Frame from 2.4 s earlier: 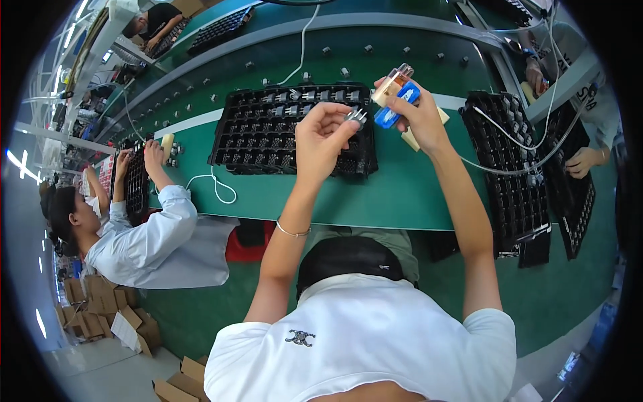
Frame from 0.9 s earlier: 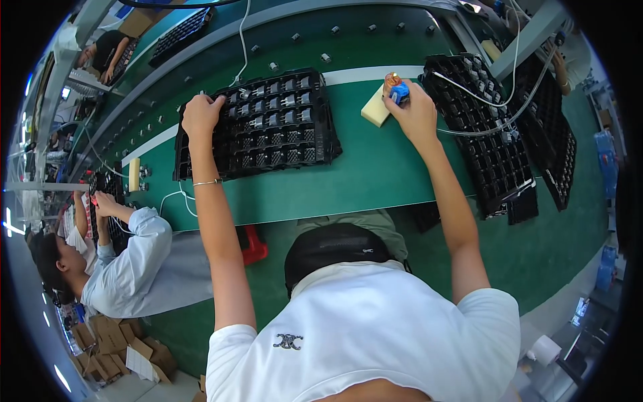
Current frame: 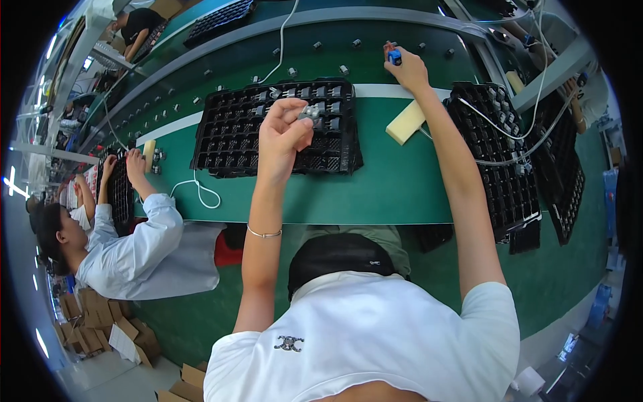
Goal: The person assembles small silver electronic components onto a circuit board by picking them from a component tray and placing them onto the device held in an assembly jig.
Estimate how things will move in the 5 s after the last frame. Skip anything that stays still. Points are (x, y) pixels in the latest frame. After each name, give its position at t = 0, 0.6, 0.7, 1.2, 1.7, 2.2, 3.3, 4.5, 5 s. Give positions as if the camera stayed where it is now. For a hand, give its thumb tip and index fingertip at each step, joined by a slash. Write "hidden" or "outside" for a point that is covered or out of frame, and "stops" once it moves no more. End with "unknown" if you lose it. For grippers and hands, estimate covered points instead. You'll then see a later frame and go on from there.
blue and amber device with assembly jig: (393, 54) (381, 111) (381, 115) (431, 114) (423, 111) (426, 107) (420, 109) (371, 109) (379, 116)
small silver pronged component: (311, 114) (356, 123) (357, 128) (417, 120) hidden hidden hidden hidden (371, 75)
small silver pronged component: hidden hidden hidden hidden (274, 97) (322, 122) (329, 127) (345, 121) (354, 127)
left hand: (310, 120)/(308, 104) (358, 133)/(349, 118) (360, 135)/(350, 120) (270, 102)/(247, 111) (280, 101)/(270, 102) (328, 125)/(325, 117) (334, 130)/(330, 122) (350, 129)/(341, 116) (358, 137)/(348, 127)
right hand: (386, 62)/(395, 50) (370, 112)/(362, 101) (370, 117)/(361, 108) (418, 112)/(425, 105) (413, 116)/(424, 106) (415, 113)/(428, 106) (409, 116)/(421, 107) (361, 111)/(354, 102) (369, 113)/(361, 109)

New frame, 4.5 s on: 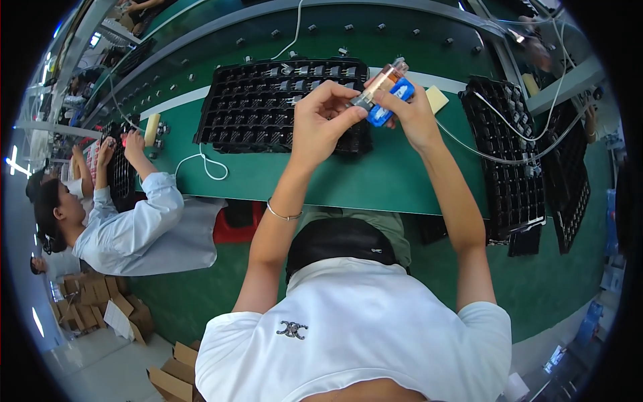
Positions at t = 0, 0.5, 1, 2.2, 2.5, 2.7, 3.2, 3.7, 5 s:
blue and amber device with assembly jig: (388, 93) (395, 101) (440, 101) (428, 68) (414, 47) (418, 45) (411, 98) (422, 119) (448, 106)
small silver pronged component: (360, 103) (364, 105) (419, 105) hidden hidden hidden hidden hidden (390, 55)
small silver pronged component: hidden hidden hidden (295, 100) (292, 115) (307, 111) (380, 119) (396, 129) hidden
left hand: (365, 111)/(356, 97) (372, 121)/(363, 109) (318, 87)/(294, 83) (314, 103)/(314, 100) (307, 116)/(304, 103) (320, 113)/(309, 104) (388, 128)/(378, 116) (400, 144)/(382, 124) (325, 75)/(314, 69)
right hand: (377, 94)/(371, 85) (386, 97)/(377, 93) (426, 101)/(426, 94) (421, 72)/(427, 56) (411, 53)/(414, 41) (408, 46)/(411, 35) (408, 96)/(398, 86) (425, 114)/(412, 105) (438, 110)/(450, 108)

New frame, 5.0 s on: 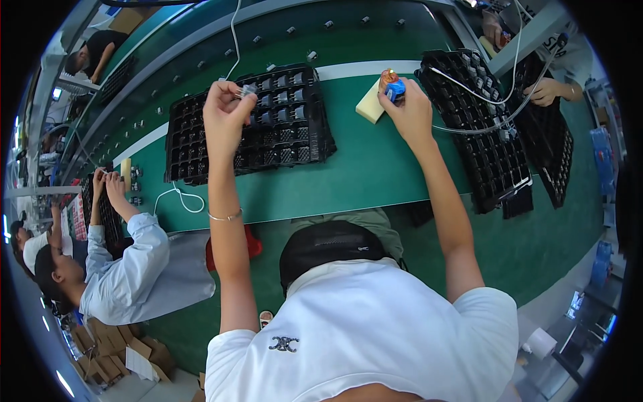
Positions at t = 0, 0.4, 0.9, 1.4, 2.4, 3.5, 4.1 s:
blue and amber device with assembly jig: (393, 86) (390, 70) (357, 28) (378, 98) (392, 85) (369, 30) (357, 86)
small silver pronged component: (247, 91) (279, 117) (290, 111) (344, 119) hidden (357, 21) (327, 47)
small silver pronged component: hidden hidden hidden hidden hidden (278, 106) (320, 108)
left hand: (253, 95)/(241, 92) (275, 114)/(279, 109) (292, 116)/(288, 103) (348, 122)/(338, 108) (259, 109)/(247, 116) (278, 106)/(279, 99) (321, 114)/(310, 107)
right hand: (382, 93)/(395, 87) (376, 74)/(388, 66) (347, 37)/(355, 27) (367, 99)/(356, 82) (383, 91)/(395, 78) (359, 37)/(369, 27) (341, 90)/(339, 77)

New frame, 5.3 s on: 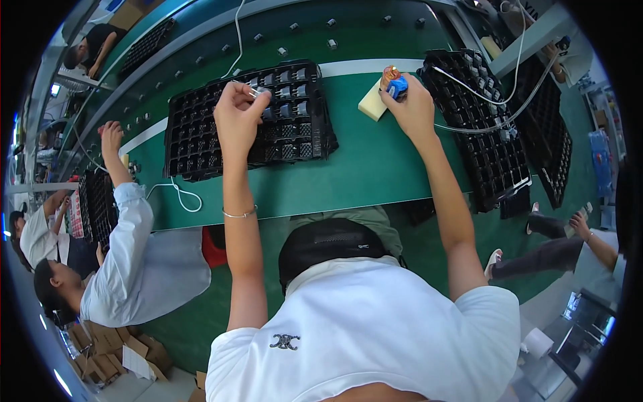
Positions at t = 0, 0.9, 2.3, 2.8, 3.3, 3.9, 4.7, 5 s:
blue and amber device with assembly jig: (395, 83) (374, 41) (367, 99) (395, 84) (396, 87) (378, 53) (366, 95) (370, 103)
small silver pronged component: (261, 93) (291, 98) (343, 114) hidden hidden hidden (351, 42) (351, 42)
small silver pronged component: hidden hidden hidden hidden (290, 103) (302, 113) (342, 104) (349, 116)
left hand: (267, 92)/(255, 97) (295, 101)/(294, 94) (339, 120)/(323, 105) (244, 77)/(226, 85) (293, 107)/(284, 101) (302, 120)/(297, 114) (340, 109)/(332, 105) (347, 119)/(339, 113)
right hand: (385, 90)/(397, 81) (365, 49)/(373, 39) (363, 100)/(351, 91) (383, 91)/(396, 78) (385, 93)/(397, 83) (368, 60)/(377, 52) (359, 88)/(350, 85) (363, 98)/(354, 96)

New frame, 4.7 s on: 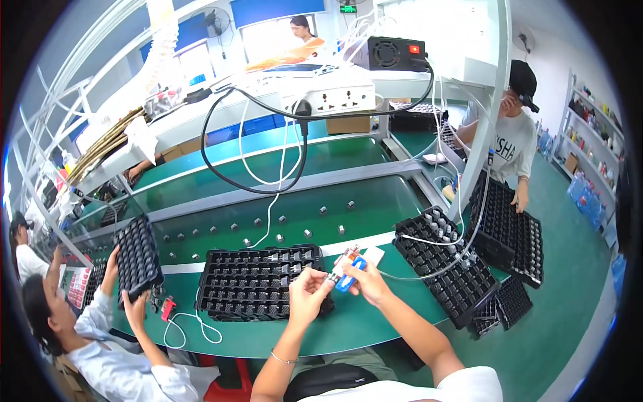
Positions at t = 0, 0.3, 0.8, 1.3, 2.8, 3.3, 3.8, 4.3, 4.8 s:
blue and amber device with assembly jig: (349, 269) (352, 275) (353, 281) (387, 241) (490, 314) (455, 305) (450, 309) (449, 314) (475, 308)
small silver pronged component: (333, 277) (338, 285) (340, 290) (371, 246) (477, 324) (441, 320) (436, 324) hidden hidden
small silver pronged component: hidden hidden hidden hidden (441, 352) (431, 319) (422, 324) (417, 320) (412, 316)
left hand: (331, 281)/(326, 278) (337, 288)/(331, 284) (338, 291)/(333, 284) (295, 263)/(294, 260) (437, 359)/(436, 348) (432, 323)/(436, 314) (431, 331)/(431, 324) (430, 337)/(431, 333) (430, 369)/(431, 360)
right hand: (344, 265)/(338, 263) (346, 272)/(341, 271) (348, 282)/(341, 279) (379, 243)/(379, 241) (488, 316)/(477, 305) (456, 311)/(442, 293) (453, 314)/(436, 298) (451, 318)/(437, 303) (476, 308)/(467, 297)

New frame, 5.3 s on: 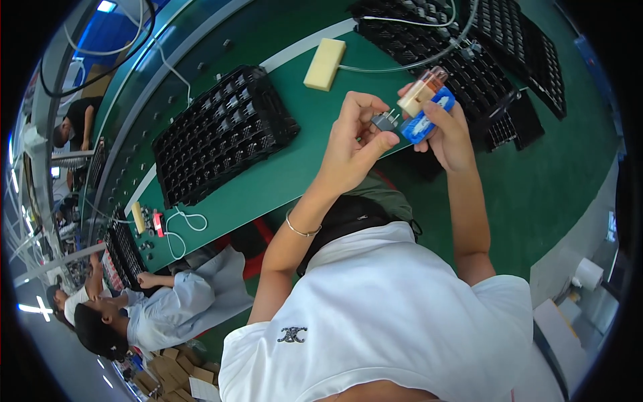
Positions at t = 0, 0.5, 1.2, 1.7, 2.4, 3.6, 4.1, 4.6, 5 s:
blue and amber device with assembly jig: (426, 105) (374, 106) (364, 100) (351, 101) (325, 45) (326, 52) (313, 31) (289, 10) (264, 66)
small silver pronged component: (385, 121) (348, 133) (331, 119) (330, 118) hidden hidden hidden hidden hidden
small silver pronged component: hidden hidden hidden hidden hidden (230, 116) (224, 112) (240, 108) (247, 98)
left hand: (398, 133)/(378, 108) (369, 147)/(342, 105) (339, 128)/(322, 112) (341, 132)/(318, 112) (229, 118)/(215, 135) (225, 112)/(225, 104) (232, 110)/(229, 102) (237, 108)/(235, 107) (249, 101)/(237, 103)
right hand: (426, 101)/(404, 93) (372, 104)/(354, 99) (361, 97)/(346, 93) (349, 99)/(333, 100) (319, 58)/(328, 42) (320, 64)/(328, 49) (305, 40)/(313, 27) (284, 19)/(291, 11) (253, 75)/(250, 67)

